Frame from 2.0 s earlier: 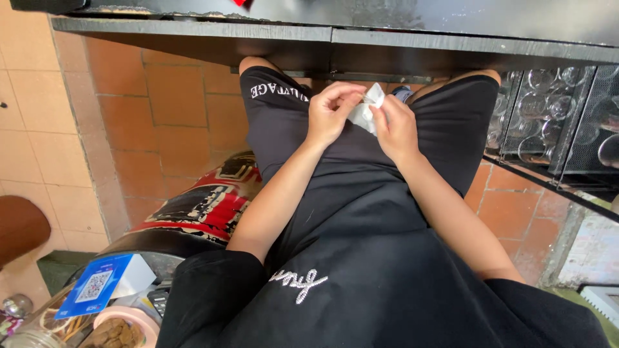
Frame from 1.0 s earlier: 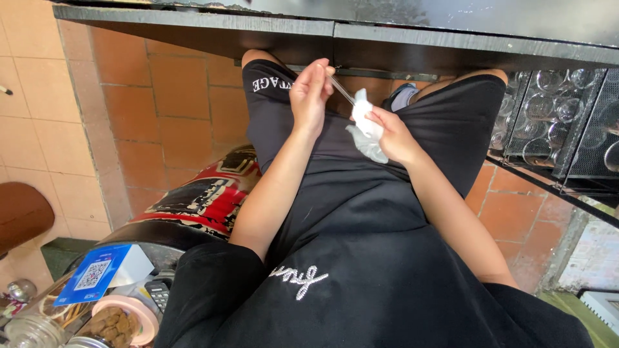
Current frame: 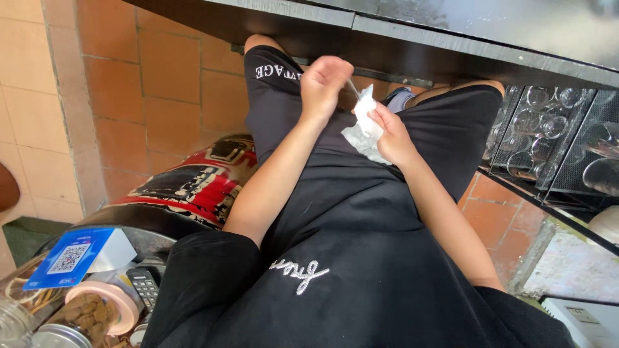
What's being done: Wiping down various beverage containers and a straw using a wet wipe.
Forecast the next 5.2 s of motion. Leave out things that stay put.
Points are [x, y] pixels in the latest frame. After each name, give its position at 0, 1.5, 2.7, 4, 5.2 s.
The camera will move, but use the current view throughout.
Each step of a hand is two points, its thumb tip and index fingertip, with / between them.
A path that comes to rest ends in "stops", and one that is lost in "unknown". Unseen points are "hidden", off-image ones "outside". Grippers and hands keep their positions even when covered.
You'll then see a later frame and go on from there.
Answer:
white wet wipe: [366, 127] [375, 124] [445, 91] [412, 83] [457, 100]
clear glass straw: [354, 89] [369, 93] [438, 96] [446, 86] [477, 86]
left hand: [349, 70]/[349, 67] [363, 81]/[366, 75] [393, 119]/[400, 121] [386, 104]/[389, 116] [398, 112]/[409, 123]
right hand: [369, 115]/[357, 109] [377, 107]/[367, 107] [492, 85]/[468, 74] [428, 92]/[418, 84] [475, 87]/[463, 75]

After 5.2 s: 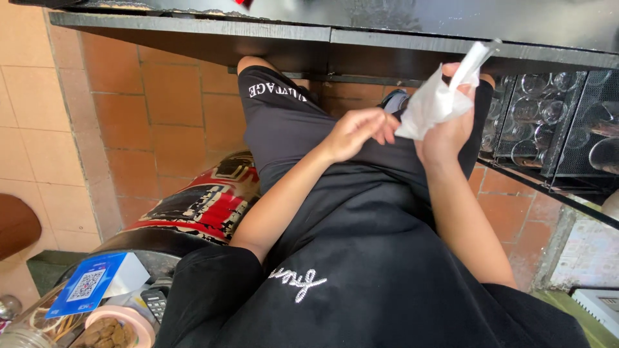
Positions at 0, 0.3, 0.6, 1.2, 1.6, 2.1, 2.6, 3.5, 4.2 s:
white wet wipe: [437, 101] [386, 131] [373, 149] [372, 147] [364, 132] [374, 139] [380, 135] [474, 89] [457, 89]
clear glass straw: [455, 85] [395, 97] [385, 99] [362, 104] [346, 107] [358, 110] [369, 113] [406, 130] [409, 111]
left hand: [382, 117]/[394, 127] [360, 93]/[376, 74] [365, 117]/[373, 103] [361, 121]/[368, 105] [338, 99]/[336, 87] [369, 118]/[375, 109] [358, 102]/[359, 88] [392, 142]/[393, 141] [388, 128]/[380, 124]
right hand: [452, 86]/[439, 76] [387, 124]/[378, 120] [375, 141]/[363, 138] [372, 129]/[357, 128] [370, 133]/[356, 129] [376, 127]/[371, 128] [378, 128]/[361, 128] [502, 81]/[483, 84] [477, 81]/[466, 75]

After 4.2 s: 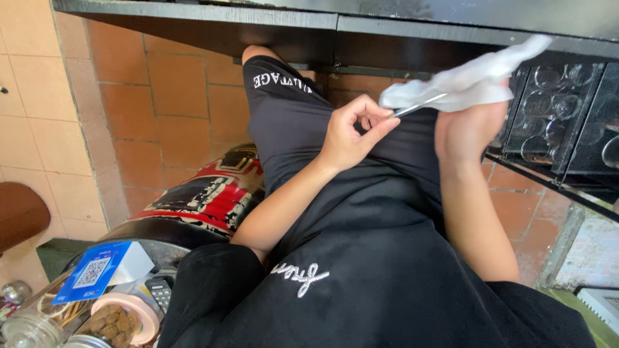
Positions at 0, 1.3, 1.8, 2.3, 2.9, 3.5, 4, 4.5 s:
white wet wipe: [466, 83] [394, 119] [415, 125] [412, 125] [416, 121] [448, 123] [462, 123] [466, 124]
clear glass straw: [416, 106] [373, 34] hidden hidden outside stops
left hand: [394, 124]/[386, 120] [384, 24]/[396, 35] unknown
right hand: [487, 75]/[475, 69] [404, 115]/[388, 111] [430, 117]/[411, 114] [429, 118]/[411, 112] [433, 110]/[417, 96] [467, 118]/[451, 108] [483, 117]/[467, 109] [486, 120]/[470, 109]

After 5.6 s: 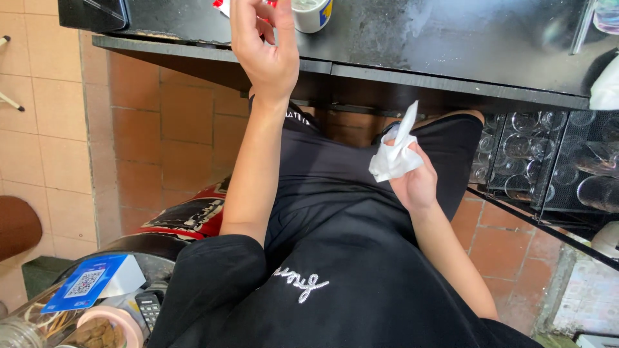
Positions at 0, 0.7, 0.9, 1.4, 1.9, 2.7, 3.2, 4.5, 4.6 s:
white wet wipe: [395, 155] [394, 135] [390, 119] [430, 126] [439, 127] [437, 123] [425, 127] [368, 138] [367, 138]
clear glass straw: hidden [381, 112] [410, 125] [396, 140] [421, 132] [473, 116] [463, 124] [365, 115] [366, 119]
left hand: outside [342, 123]/[332, 118] [367, 137]/[362, 134] [383, 144]/[386, 156] [389, 137]/[396, 137] [406, 142]/[407, 143] [401, 142]/[403, 140] [352, 101]/[361, 87] [352, 103]/[357, 91]
right hand: [414, 146]/[393, 140] [414, 139]/[388, 118] [392, 136]/[386, 122] [443, 119]/[436, 115] [452, 123]/[446, 120] [439, 132]/[432, 125] [436, 126]/[422, 127] [379, 137]/[370, 126] [375, 137]/[368, 129]

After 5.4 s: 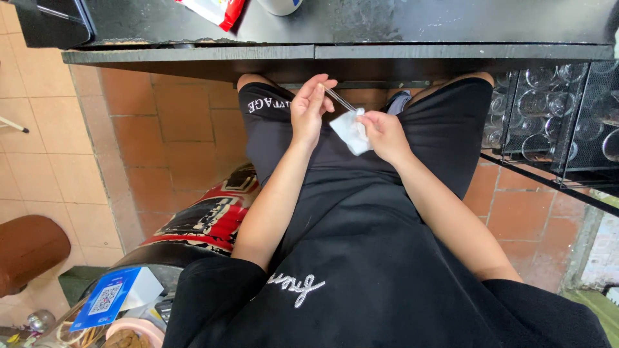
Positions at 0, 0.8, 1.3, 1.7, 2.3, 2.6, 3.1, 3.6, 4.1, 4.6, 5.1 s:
white wet wipe: [351, 131] [357, 129] [371, 132] [367, 138] [360, 128] [367, 143] [365, 136] [420, 97] [402, 113] [525, 128] [523, 133]
clear glass straw: [341, 101] hidden hidden [340, 108] [350, 106] [349, 110] [353, 108] [385, 84] [410, 93] [570, 112] [593, 109]
left hand: [319, 85]/[325, 75] [348, 100]/[353, 92] [356, 111]/[361, 104] [321, 89]/[326, 82] [343, 102]/[345, 96] [331, 93]/[337, 84] [346, 102]/[351, 98] [339, 97]/[346, 91] [389, 139]/[385, 128] [469, 172]/[490, 142] [492, 156]/[506, 137]
right hand: [360, 119]/[355, 122] [360, 115]/[354, 114] [367, 128]/[359, 130] [366, 134]/[352, 131] [363, 120]/[360, 119] [369, 134]/[354, 135] [364, 126]/[351, 128] [438, 102]/[425, 81] [397, 123]/[408, 105] [523, 131]/[526, 122] [536, 129]/[537, 115]

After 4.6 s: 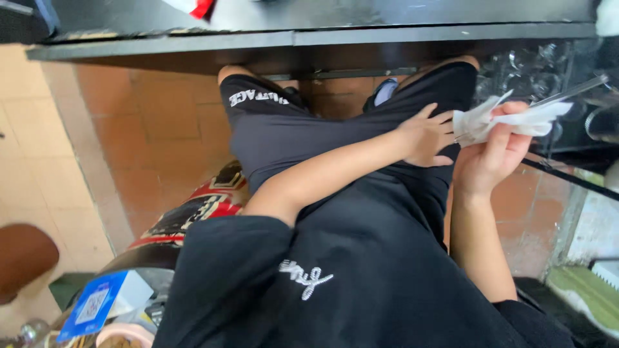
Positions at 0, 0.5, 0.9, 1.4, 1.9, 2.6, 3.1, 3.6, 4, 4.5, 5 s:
white wet wipe: [503, 118] [501, 123] [415, 108] [371, 110] [368, 99] [377, 106] [366, 115] [378, 112] [358, 108] [331, 73] [327, 72]
clear glass straw: [546, 101] [569, 96] [459, 95] [395, 96] [406, 89] [377, 99] [381, 98] [386, 97] [351, 91] [311, 84] [315, 89]
left hand: [450, 163]/[471, 132] [474, 145]/[487, 126] [378, 110]/[391, 106] [351, 120]/[344, 119] [338, 106]/[334, 94] [351, 119]/[353, 112] [350, 114]/[351, 113] [348, 115]/[352, 112] [348, 111]/[355, 107] [321, 90]/[323, 70] [318, 88]/[320, 69]
right hand: [501, 121]/[504, 111] [514, 118]/[515, 104] [409, 111]/[426, 87] [373, 103]/[373, 97] [382, 95]/[383, 87] [387, 92]/[399, 73] [393, 92]/[389, 81] [415, 84]/[416, 69] [362, 106]/[368, 80] [353, 115]/[377, 93] [347, 107]/[346, 102]

